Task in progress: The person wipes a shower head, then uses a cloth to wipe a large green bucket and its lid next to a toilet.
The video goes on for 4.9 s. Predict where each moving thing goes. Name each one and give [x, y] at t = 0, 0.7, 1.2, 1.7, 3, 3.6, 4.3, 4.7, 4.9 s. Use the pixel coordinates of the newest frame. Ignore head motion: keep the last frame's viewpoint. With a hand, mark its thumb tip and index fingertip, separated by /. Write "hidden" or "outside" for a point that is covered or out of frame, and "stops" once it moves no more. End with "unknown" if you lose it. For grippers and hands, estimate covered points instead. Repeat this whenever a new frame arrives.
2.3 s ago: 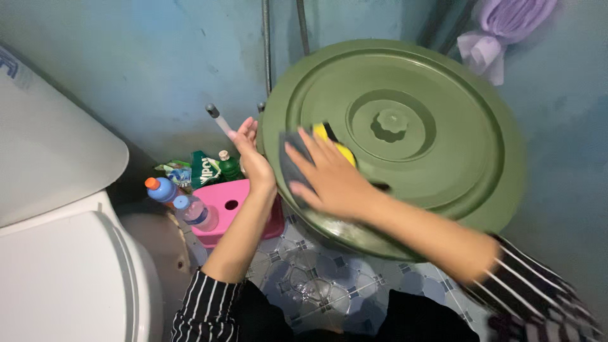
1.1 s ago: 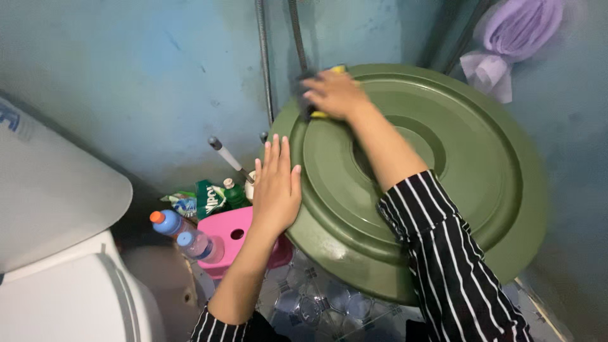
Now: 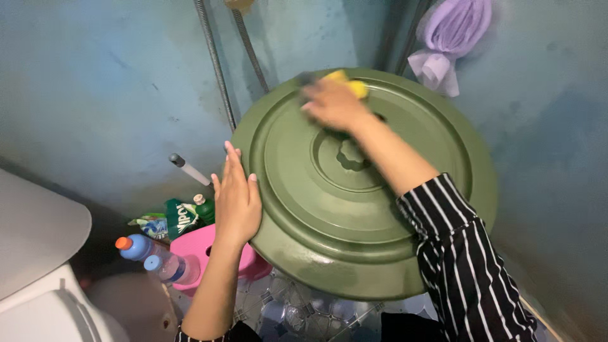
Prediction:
gray and yellow cleaning cloth: [333, 92] [342, 100] [301, 181] [373, 237] [477, 253] [436, 279] [479, 237] [452, 268] [491, 217]
left hand: [251, 176]/[224, 142] [254, 172]/[227, 142] [249, 171]/[226, 143] [252, 170]/[233, 144] [269, 175]/[264, 151] [366, 248]/[368, 214] [365, 252]/[369, 218] [367, 251]/[371, 216] [371, 258]/[369, 213]
right hand: [305, 111]/[304, 90] [317, 106]/[321, 91] [279, 212]/[271, 200] [354, 264]/[330, 248] [433, 238]/[441, 238] [410, 300]/[408, 280] [468, 250]/[462, 238] [442, 285]/[439, 264] [481, 226]/[478, 214]

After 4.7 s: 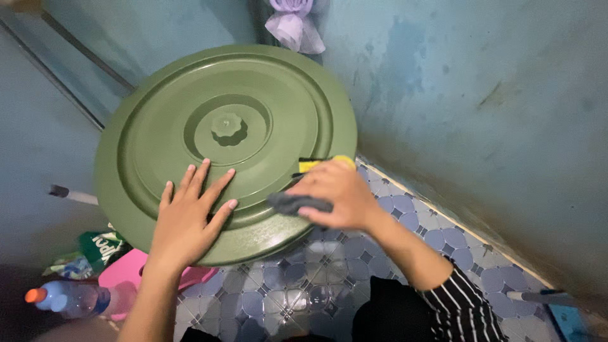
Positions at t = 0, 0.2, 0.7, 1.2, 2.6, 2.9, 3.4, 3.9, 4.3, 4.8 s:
gray and yellow cleaning cloth: [311, 189] [333, 132] [309, 180] [330, 173] [322, 174] [325, 96] [324, 169] [325, 115] [333, 117] [317, 171]
left hand: [234, 204]/[231, 171] [241, 209]/[229, 169] [265, 206]/[241, 158] stops
right hand: [306, 208]/[299, 190] [327, 143]/[323, 133] [306, 192]/[303, 174] [327, 174]/[318, 159] [321, 178]/[322, 164] [316, 103]/[318, 90] [322, 173]/[321, 156] [318, 125]/[319, 110] [327, 123]/[322, 107] [321, 179]/[319, 160]

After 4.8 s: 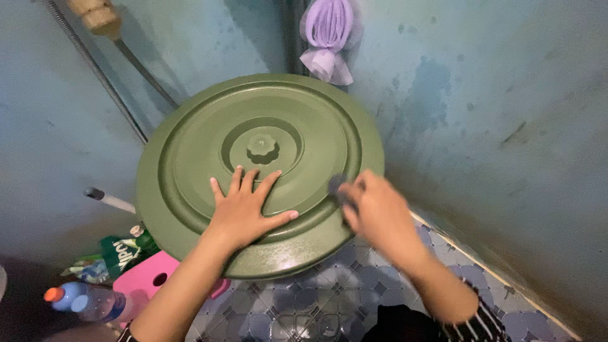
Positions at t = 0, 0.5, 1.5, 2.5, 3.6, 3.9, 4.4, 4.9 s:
gray and yellow cleaning cloth: [346, 191] [361, 130] [334, 141] [208, 223] [190, 124] [282, 85] [316, 103] [234, 111]
left hand: [296, 219]/[276, 171] [296, 218]/[276, 173] [298, 220]/[277, 175] [153, 195]/[130, 176] [157, 203]/[143, 179] [158, 204]/[143, 180] [160, 207]/[146, 182] [162, 205]/[149, 181]
right hand: [349, 199]/[348, 181] [343, 129]/[352, 123] [315, 150]/[312, 141] [216, 250]/[183, 241] [166, 141]/[160, 136] [260, 86]/[262, 73] [291, 105]/[303, 98] [215, 124]/[220, 114]

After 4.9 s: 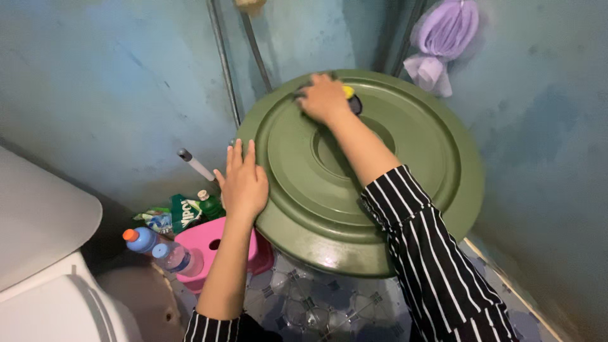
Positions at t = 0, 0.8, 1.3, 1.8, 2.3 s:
gray and yellow cleaning cloth: [328, 95] [392, 236] [376, 249] [423, 203] [446, 136]
right hand: [308, 103]/[313, 95] [366, 254]/[368, 237] [369, 276]/[354, 248] [405, 219]/[403, 205] [423, 135]/[428, 122]

